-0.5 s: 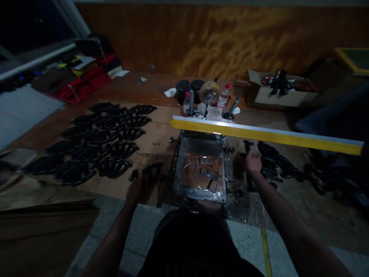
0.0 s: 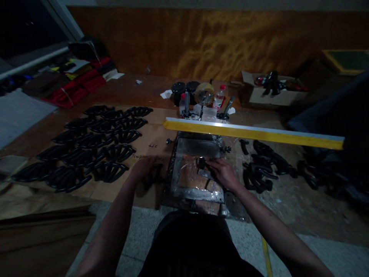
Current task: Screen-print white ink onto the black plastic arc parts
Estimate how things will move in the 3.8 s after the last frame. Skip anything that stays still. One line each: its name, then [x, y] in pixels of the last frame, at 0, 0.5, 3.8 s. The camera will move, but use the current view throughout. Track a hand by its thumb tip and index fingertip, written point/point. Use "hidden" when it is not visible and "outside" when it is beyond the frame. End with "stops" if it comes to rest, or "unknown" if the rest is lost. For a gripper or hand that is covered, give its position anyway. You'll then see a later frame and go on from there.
aluminium screen-printing frame: [234, 129] [212, 167] [212, 168]
left hand: [156, 154]/[156, 160] [176, 157]/[182, 158] [177, 158]/[181, 157]
right hand: [212, 166]/[206, 162] [237, 158]/[233, 154] [229, 151]/[233, 148]

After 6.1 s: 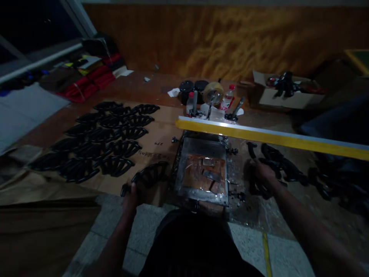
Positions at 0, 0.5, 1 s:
aluminium screen-printing frame: [248, 132] [248, 132] [220, 168]
black plastic arc part: [254, 173] [209, 166] hidden
right hand: [253, 167]/[251, 161] [219, 166]/[213, 159] unknown

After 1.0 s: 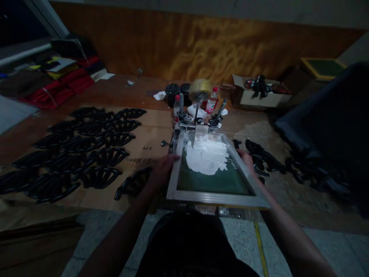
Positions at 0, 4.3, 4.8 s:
aluminium screen-printing frame: [210, 166] [213, 136] [213, 136]
fanned bunch of black arc parts: [136, 182] [152, 112] [156, 115]
left hand: [172, 155]/[178, 157] [160, 118]/[158, 117] unknown

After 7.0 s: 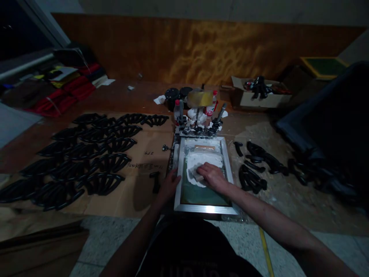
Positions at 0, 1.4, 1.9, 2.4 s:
aluminium screen-printing frame: [204, 173] [218, 141] [218, 141] [210, 173]
small ink-covered squeegee: [196, 173] [201, 124] stops
black plastic arc part: [243, 177] [238, 171] [208, 171] hidden
right hand: [204, 178]/[199, 177] [242, 167]/[237, 166] [212, 172]/[208, 168] [229, 159]/[229, 156]

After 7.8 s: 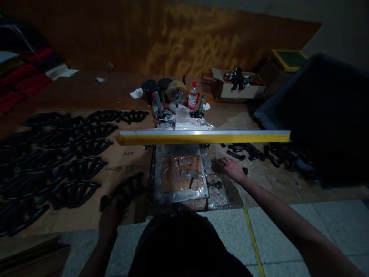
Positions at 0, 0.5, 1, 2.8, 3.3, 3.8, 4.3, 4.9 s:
aluminium screen-printing frame: [196, 134] [196, 134] [193, 164] [201, 132] stops
black plastic arc part: [222, 164] [192, 167] hidden [185, 165] hidden hidden hidden hidden
black plastic arc part: hidden [240, 169] [240, 169] [240, 169] [234, 162] [190, 164] [183, 167] [187, 168]
fanned bunch of black arc parts: hidden hidden [119, 191] [119, 191] [119, 191] [117, 189] [115, 188] [63, 157]
left hand: [124, 197]/[129, 197] [129, 173]/[131, 179] [153, 161]/[161, 161] [162, 155]/[169, 156] unknown
right hand: [222, 168]/[217, 169] [199, 168]/[191, 163] [214, 151]/[210, 149] [188, 168]/[189, 166] [235, 165]/[227, 165] [202, 167]/[193, 162] [189, 169]/[182, 166] [119, 193]/[105, 181]

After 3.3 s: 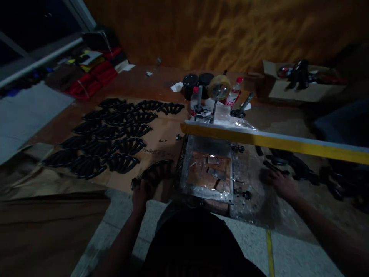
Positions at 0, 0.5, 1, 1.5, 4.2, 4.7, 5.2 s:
aluminium screen-printing frame: [254, 134] [254, 134] [254, 134] [254, 134] [254, 134] [240, 152] [230, 166]
black plastic arc part: [272, 176] [219, 165] [211, 165] [214, 168] [214, 168] [214, 168] hidden
fanned bunch of black arc parts: [155, 172] [153, 170] [152, 168] [128, 134] hidden [171, 119] [171, 119]
handful of black arc parts: hidden hidden hidden hidden [342, 173] [279, 166] hidden
right hand: [272, 179]/[260, 177] [231, 172]/[222, 163] [217, 170]/[210, 164] [155, 173]/[146, 160] [318, 175]/[325, 174] [270, 170]/[273, 167] unknown

